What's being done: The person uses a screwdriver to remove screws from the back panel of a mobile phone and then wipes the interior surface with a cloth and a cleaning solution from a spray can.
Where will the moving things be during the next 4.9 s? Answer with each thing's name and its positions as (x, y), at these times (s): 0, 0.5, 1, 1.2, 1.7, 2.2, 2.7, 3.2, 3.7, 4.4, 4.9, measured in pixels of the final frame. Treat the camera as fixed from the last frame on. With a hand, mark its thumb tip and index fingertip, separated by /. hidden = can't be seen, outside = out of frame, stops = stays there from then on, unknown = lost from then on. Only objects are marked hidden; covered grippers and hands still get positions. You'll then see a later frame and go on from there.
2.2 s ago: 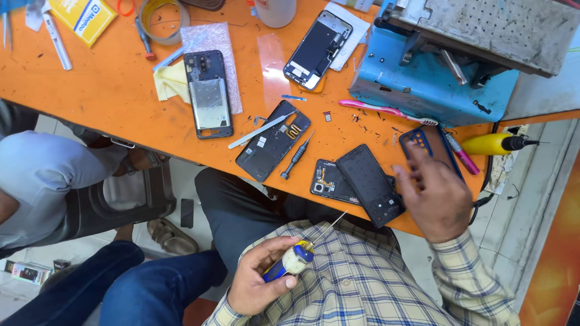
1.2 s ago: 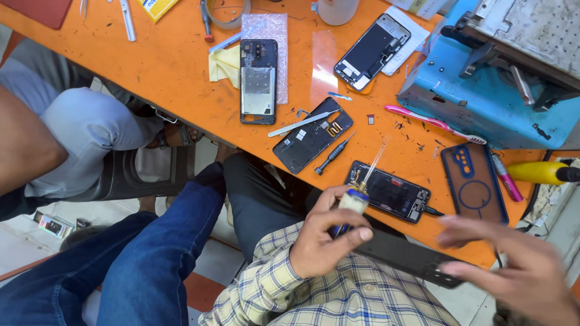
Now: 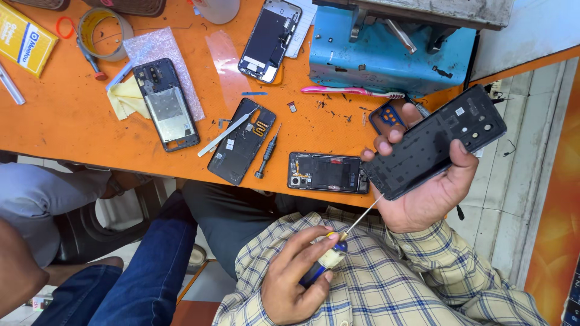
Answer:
yellow and blue electric screwdriver: (326, 260) (331, 262) (329, 259) (328, 259) (326, 257) (324, 255) (320, 253) (319, 252) (318, 252) (311, 253) (308, 252)
black phone back panel: (435, 143) (444, 145) (436, 144) (434, 145) (433, 146) (426, 148) (424, 144) (424, 144) (421, 145) (417, 147) (410, 153)
left hand: (326, 274)/(333, 237) (330, 275)/(340, 237) (328, 272)/(337, 234) (328, 272)/(335, 233) (325, 270)/(331, 231) (323, 269)/(329, 230) (321, 265)/(325, 229) (320, 264)/(322, 227) (318, 265)/(321, 228) (313, 265)/(316, 227) (308, 265)/(314, 229)
right hand: (464, 146)/(407, 121) (464, 148)/(415, 132) (458, 144)/(412, 133) (455, 143)/(410, 134) (453, 145)/(407, 138) (448, 146)/(402, 140) (444, 143)/(397, 139) (444, 142)/(396, 138) (437, 143)/(391, 134) (431, 144)/(383, 134) (420, 148)/(374, 142)

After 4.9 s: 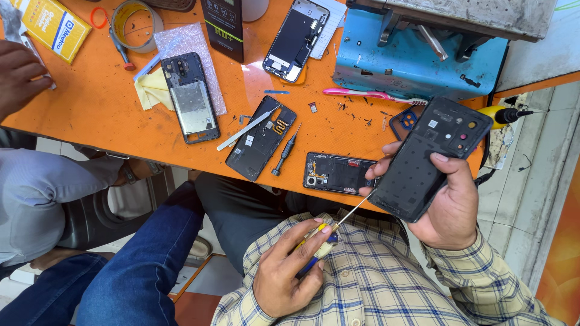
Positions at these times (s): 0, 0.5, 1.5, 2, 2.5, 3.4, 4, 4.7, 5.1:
black phone back panel: (430, 159) (418, 166) (407, 178) (396, 187) (389, 196) (382, 208) (383, 207) (404, 191) (421, 180)
left hand: (318, 264)/(327, 229) (319, 263)/(327, 226) (320, 260)/(327, 223) (317, 257)/(324, 220) (319, 255)/(323, 218) (318, 251)/(318, 215) (319, 253)/(320, 216) (324, 261)/(330, 223) (326, 264)/(334, 228)
right hand: (441, 155)/(394, 145) (425, 161)/(379, 156) (413, 174)/(374, 167) (398, 185)/(366, 168) (392, 195)/(368, 170) (383, 205)/(361, 182) (384, 204)/(358, 187) (406, 187)/(384, 164) (423, 178)/(399, 148)

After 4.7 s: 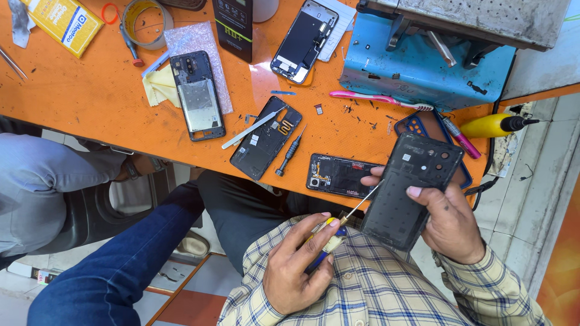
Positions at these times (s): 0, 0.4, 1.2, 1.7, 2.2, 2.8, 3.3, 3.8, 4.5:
yellow and blue electric screwdriver: (328, 246) (332, 250) (336, 260) (308, 265) (257, 247) (290, 268) (316, 291) (237, 244) (134, 115)
black phone back panel: (411, 192) (428, 181) (459, 165) (441, 175) (362, 140) (366, 121) stops
left hand: (327, 260)/(335, 222) (329, 264)/(339, 227) (333, 273)/(345, 237) (315, 279)/(316, 240) (266, 254)/(255, 220) (303, 282)/(302, 244) (320, 315)/(332, 275) (256, 248)/(240, 216) (164, 107)/(122, 83)
right hand: (412, 189)/(390, 166) (430, 181)/(406, 150) (462, 168)/(438, 138) (447, 172)/(437, 143) (364, 140)/(366, 121) (346, 223)/(332, 210) (389, 246)/(388, 243) (367, 253)/(359, 242) (308, 213)/(315, 208)

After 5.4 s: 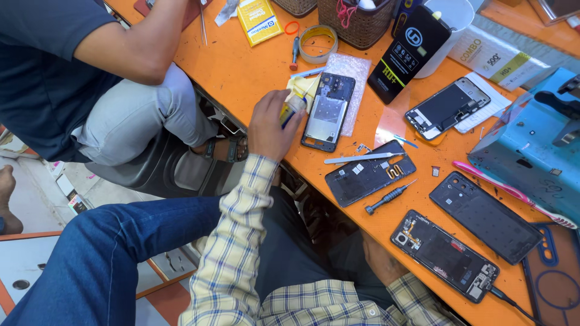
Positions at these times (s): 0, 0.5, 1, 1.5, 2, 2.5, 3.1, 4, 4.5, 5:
yellow and blue electric screwdriver: (291, 109) (283, 120) stops
small white cloth: hidden hidden hidden hidden hidden outside (391, 282) (399, 305) (402, 301) (399, 319)
left hand: (300, 113)/(286, 93) (235, 101)/(228, 91) (229, 41)/(223, 30) outside outside outside (370, 246)/(373, 248) (382, 300)/(383, 264) (378, 300)/(368, 276) outside/(392, 317)
right hand: (366, 246)/(366, 234) (358, 252)/(356, 238) (364, 263)/(361, 253) (356, 254)/(354, 245) (352, 250)/(353, 237) (348, 245)/(352, 227) (420, 303)/(416, 262) (457, 320)/(465, 303) (413, 319)/(412, 306) outside/(413, 311)

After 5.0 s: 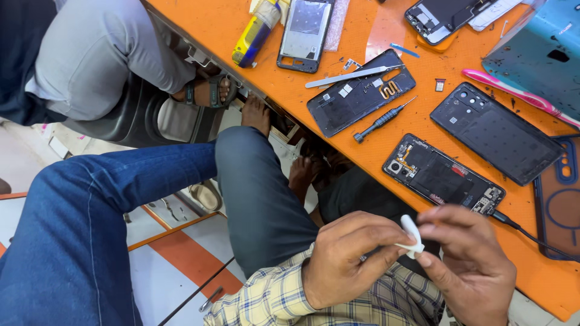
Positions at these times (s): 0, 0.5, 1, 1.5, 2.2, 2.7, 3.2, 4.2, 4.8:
small white cloth: (412, 237) (404, 226) (412, 210) (435, 215) (458, 226) (459, 209) (483, 147) outside outside
left hand: (401, 250)/(405, 235) (398, 226)/(396, 218) (364, 171)/(371, 147) outside outside outside (463, 166)/(478, 131) outside outside
right hand: (419, 250)/(426, 229) (406, 234)/(408, 221) (425, 216)/(429, 205) (452, 222)/(458, 209) (475, 231)/(481, 223) (477, 217)/(482, 212) (473, 168)/(480, 152) outside outside

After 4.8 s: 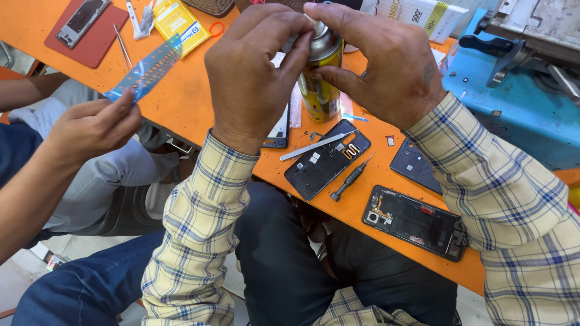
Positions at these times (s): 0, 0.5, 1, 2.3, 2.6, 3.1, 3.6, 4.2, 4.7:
small white cloth: (281, 58) (303, 111) (324, 161) (372, 227) (379, 231) (378, 232) (381, 238) (361, 236) (364, 230)
yellow spray can: (320, 76) (321, 81) (320, 100) stops
left hand: (305, 37)/(300, 24) (301, 43)/(289, 41) (308, 167)/(308, 161) (367, 244)/(370, 229) (371, 250)/(376, 233) (373, 248)/(378, 232) (376, 256)/(386, 238) (363, 240)/(368, 228) (373, 231)/(373, 220)
right hand: (323, 76)/(317, 9) (325, 80)/(338, 46) (377, 110)/(402, 74) (402, 232)/(404, 220) (401, 230)/(403, 219) (401, 230)/(403, 218) (397, 231)/(401, 217) (397, 227)/(397, 215) (391, 241)/(390, 227)

